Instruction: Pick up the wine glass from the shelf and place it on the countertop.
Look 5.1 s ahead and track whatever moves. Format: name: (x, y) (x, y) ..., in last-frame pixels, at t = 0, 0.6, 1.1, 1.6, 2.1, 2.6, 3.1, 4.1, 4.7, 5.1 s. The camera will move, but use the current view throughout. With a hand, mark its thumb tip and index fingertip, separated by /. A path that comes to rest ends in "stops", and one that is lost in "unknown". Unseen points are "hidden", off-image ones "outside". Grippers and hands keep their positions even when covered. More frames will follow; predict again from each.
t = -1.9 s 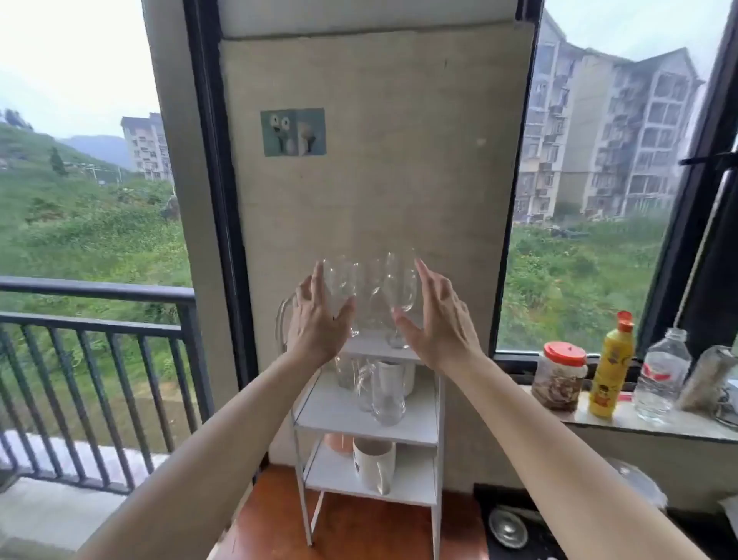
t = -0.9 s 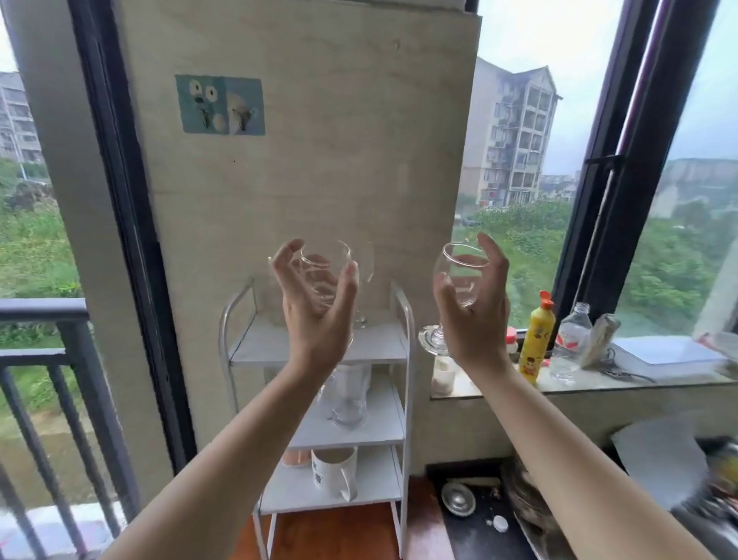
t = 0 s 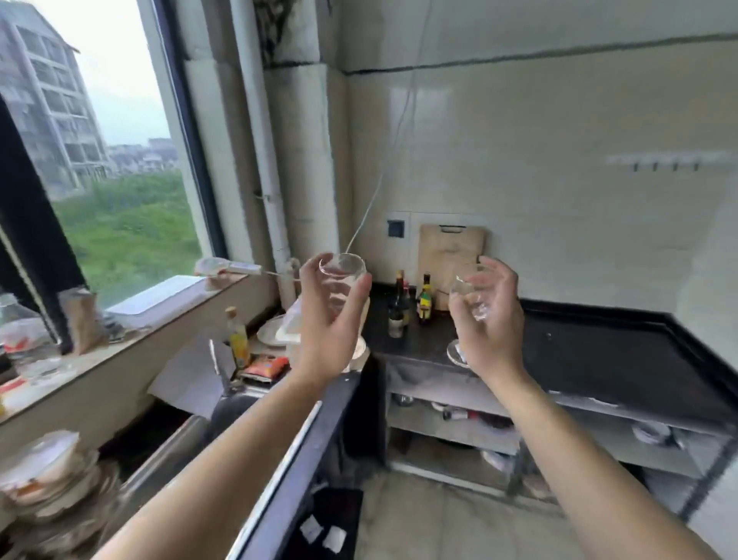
small clear wine glass: (343, 289) (526, 262) (617, 226) (663, 242) (650, 275) (644, 306) (648, 308) hidden hidden hidden
small clear wine glass: (473, 307) (609, 283) (691, 245) (721, 259) (691, 285) (670, 311) (667, 315) hidden hidden hidden
left hand: (366, 277)/(338, 259) (547, 251)/(523, 239) (633, 221)/(618, 211) (677, 236)/(660, 227) (662, 271)/(650, 261) (651, 303)/(641, 293) (653, 306)/(647, 297) (585, 211)/(573, 203) (492, 232)/(466, 220) (412, 343)/(361, 350)
right hand: (454, 291)/(477, 260) (594, 276)/(612, 255) (677, 236)/(701, 221) (712, 250)/(731, 241) (683, 277)/(692, 271) (665, 309)/(673, 300) (663, 311)/(672, 303) (617, 211)/(618, 203) (483, 222)/(472, 204) (370, 292)/(345, 258)

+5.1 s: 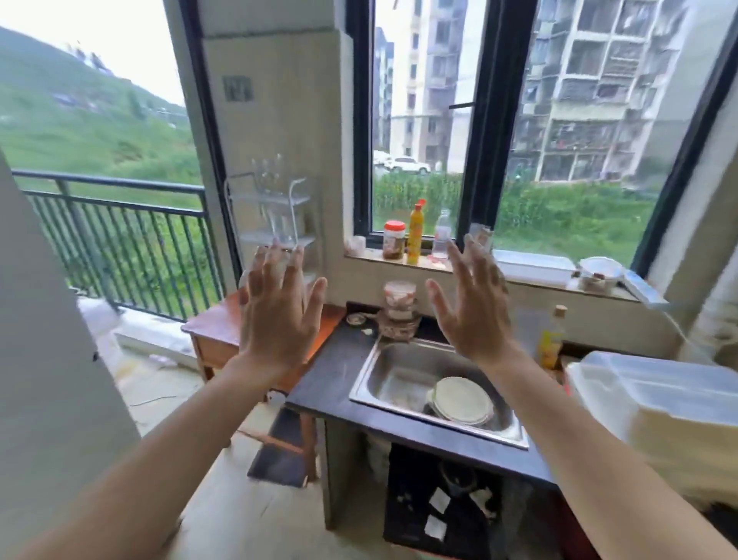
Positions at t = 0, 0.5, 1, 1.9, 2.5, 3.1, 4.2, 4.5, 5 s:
small clear wine glass: hidden (268, 176) (268, 176) (268, 176) (262, 171) (260, 138) (518, 293) outside hidden
large clear wine glass: hidden (283, 175) (283, 175) (283, 175) (287, 169) (295, 139) (596, 385) outside hidden
left hand: (318, 282)/(296, 251) (239, 248)/(223, 231) (242, 185)/(226, 170) (271, 169)/(267, 157) (265, 163)/(259, 157) (261, 135)/(255, 123) (519, 293)/(555, 266) outside unknown
right hand: (432, 285)/(450, 247) (301, 249)/(314, 224) (286, 192)/(296, 171) (281, 166)/(294, 153) (279, 168)/(294, 153) (292, 140)/(304, 127) (571, 353)/(671, 349) outside unknown

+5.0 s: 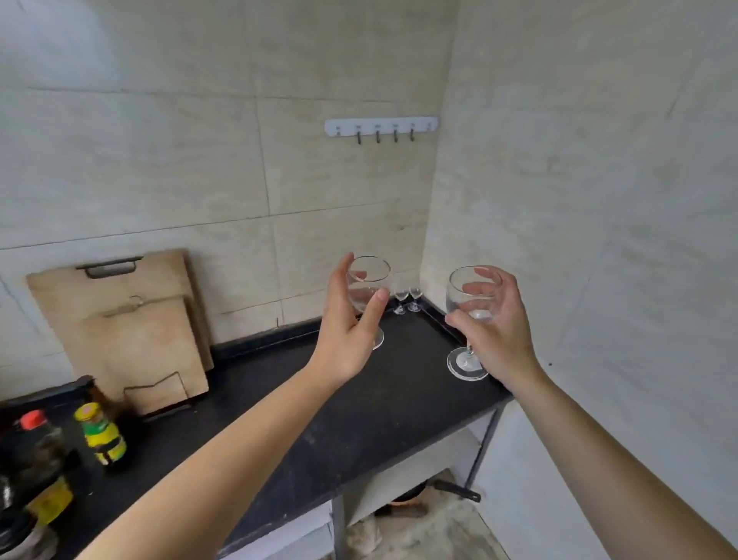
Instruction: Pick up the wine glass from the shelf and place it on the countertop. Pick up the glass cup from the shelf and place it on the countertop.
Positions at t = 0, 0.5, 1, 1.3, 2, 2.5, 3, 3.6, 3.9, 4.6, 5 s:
small clear wine glass: (369, 293) (430, 249) (393, 234) (378, 255) (370, 295) (371, 297) (374, 285) hidden hidden hidden hidden
large clear wine glass: (472, 312) (493, 257) (439, 234) (421, 250) (391, 290) (387, 289) (390, 282) (390, 282) hidden hidden hidden
left hand: (383, 291)/(351, 256) (439, 246)/(423, 226) (400, 235)/(384, 220) (386, 257)/(372, 245) (376, 299)/(364, 291) (376, 301)/(362, 292) (364, 277)/(353, 271) (287, 249)/(261, 241) (200, 305)/(139, 302) unknown
right hand: (446, 313)/(472, 270) (476, 255)/(493, 233) (425, 235)/(437, 217) (411, 255)/(418, 239) (391, 297)/(389, 282) (387, 296)/(387, 278) (395, 268)/(392, 262) (318, 236)/(311, 221) (243, 267)/(218, 242) unknown

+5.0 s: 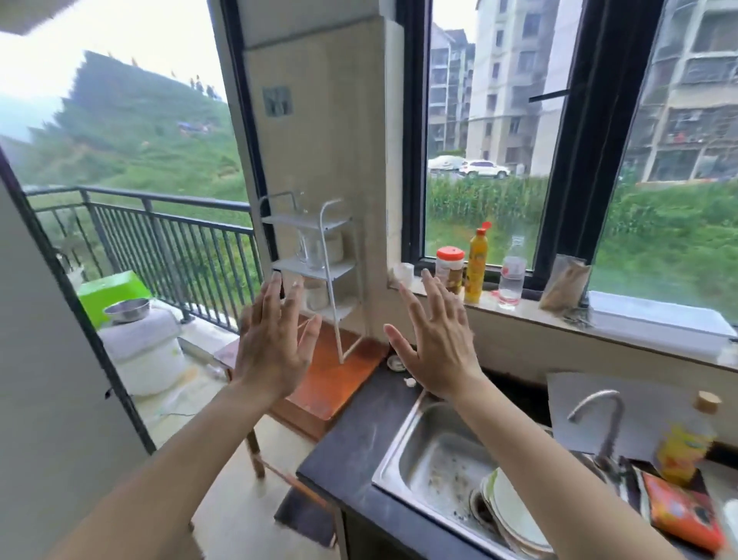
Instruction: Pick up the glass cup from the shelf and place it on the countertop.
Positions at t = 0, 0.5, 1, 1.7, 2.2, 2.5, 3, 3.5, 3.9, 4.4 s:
grid-patterned glass cup: hidden (306, 246) (306, 246) (306, 246) (306, 246) (306, 247) (289, 244) (275, 256) (310, 280) (392, 425)
smooth glass cup with handle: hidden (313, 252) (313, 252) (313, 252) (314, 251) (313, 251) (314, 251) (298, 266) (331, 308) (374, 533)
left hand: (314, 318)/(297, 285) (224, 267)/(213, 244) (249, 237)/(242, 218) (282, 258)/(287, 252) (301, 238)/(304, 244) (301, 237)/(303, 247) (279, 239)/(286, 254) (265, 258)/(259, 271) (293, 283)/(284, 296) (363, 418)/(342, 435)
right hand: (388, 328)/(404, 286) (278, 272)/(293, 244) (283, 246)/(299, 224) (286, 263)/(296, 250) (296, 253)/(298, 263) (299, 248)/(301, 260) (303, 251)/(299, 260) (290, 261)/(288, 285) (317, 305)/(304, 331) (347, 544)/outside

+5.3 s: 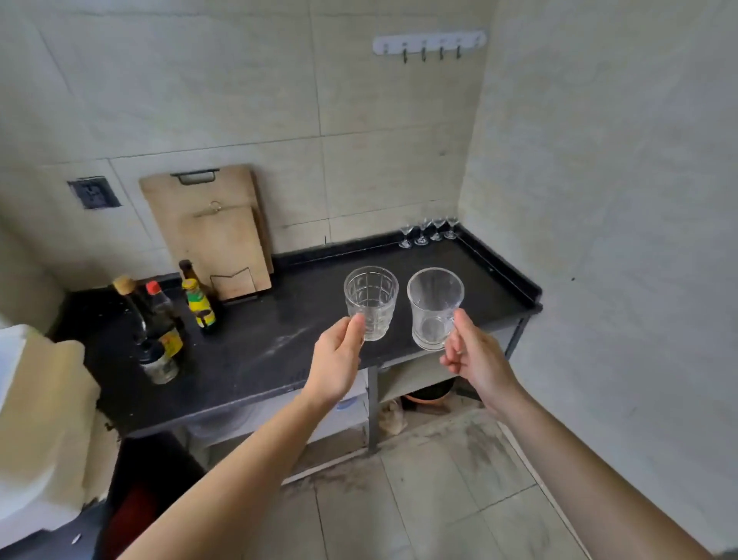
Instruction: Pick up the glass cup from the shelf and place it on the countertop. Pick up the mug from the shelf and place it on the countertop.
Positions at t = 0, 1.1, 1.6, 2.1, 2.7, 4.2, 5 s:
grid-patterned glass cup: (371, 301) (428, 202) (440, 229) (440, 234) (441, 233) hidden hidden
smooth glass cup with handle: (434, 307) (463, 196) (467, 214) (464, 220) (463, 221) hidden hidden
left hand: (361, 315)/(350, 348) (426, 205)/(428, 218) (442, 226)/(444, 238) (444, 234)/(448, 240) (448, 234)/(450, 242) unknown
right hand: (455, 313)/(462, 354) (476, 200)/(475, 211) (474, 226)/(476, 225) (469, 231)/(471, 232) (471, 227)/(466, 234) (48, 533)/outside unknown

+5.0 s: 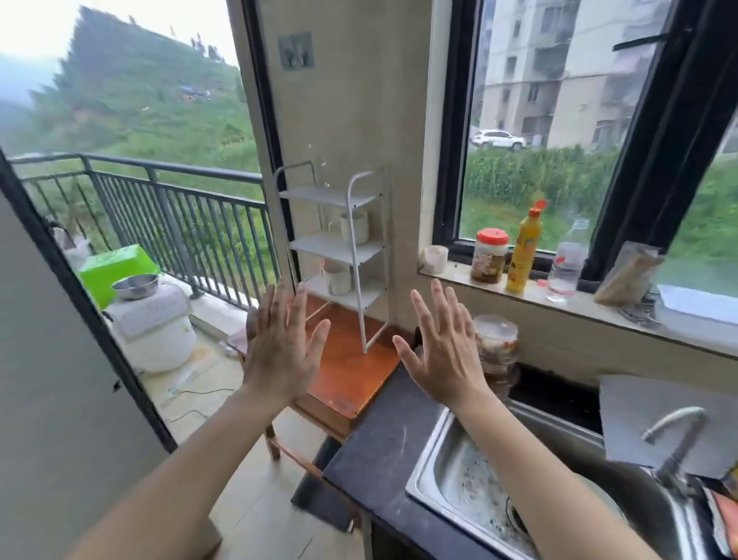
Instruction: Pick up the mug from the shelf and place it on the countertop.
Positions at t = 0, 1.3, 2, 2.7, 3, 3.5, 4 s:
salmon-pink mug: hidden (310, 258) (310, 258) (304, 260) (300, 263) (291, 276) (335, 332)
white mug with dark print: (337, 278) (337, 278) (338, 282) (338, 282) (332, 280) (327, 306) (383, 415)
left hand: (322, 321)/(299, 286) (293, 288)/(289, 270) (327, 268)/(331, 265) (309, 268)/(312, 280) (306, 277)/(308, 284) (296, 291)/(302, 299) (346, 343)/(340, 361)
right hand: (398, 339)/(418, 293) (321, 282)/(335, 281) (337, 285)/(337, 300) (332, 284)/(331, 293) (326, 285)/(322, 290) (321, 311)/(311, 320) (359, 423)/(351, 439)

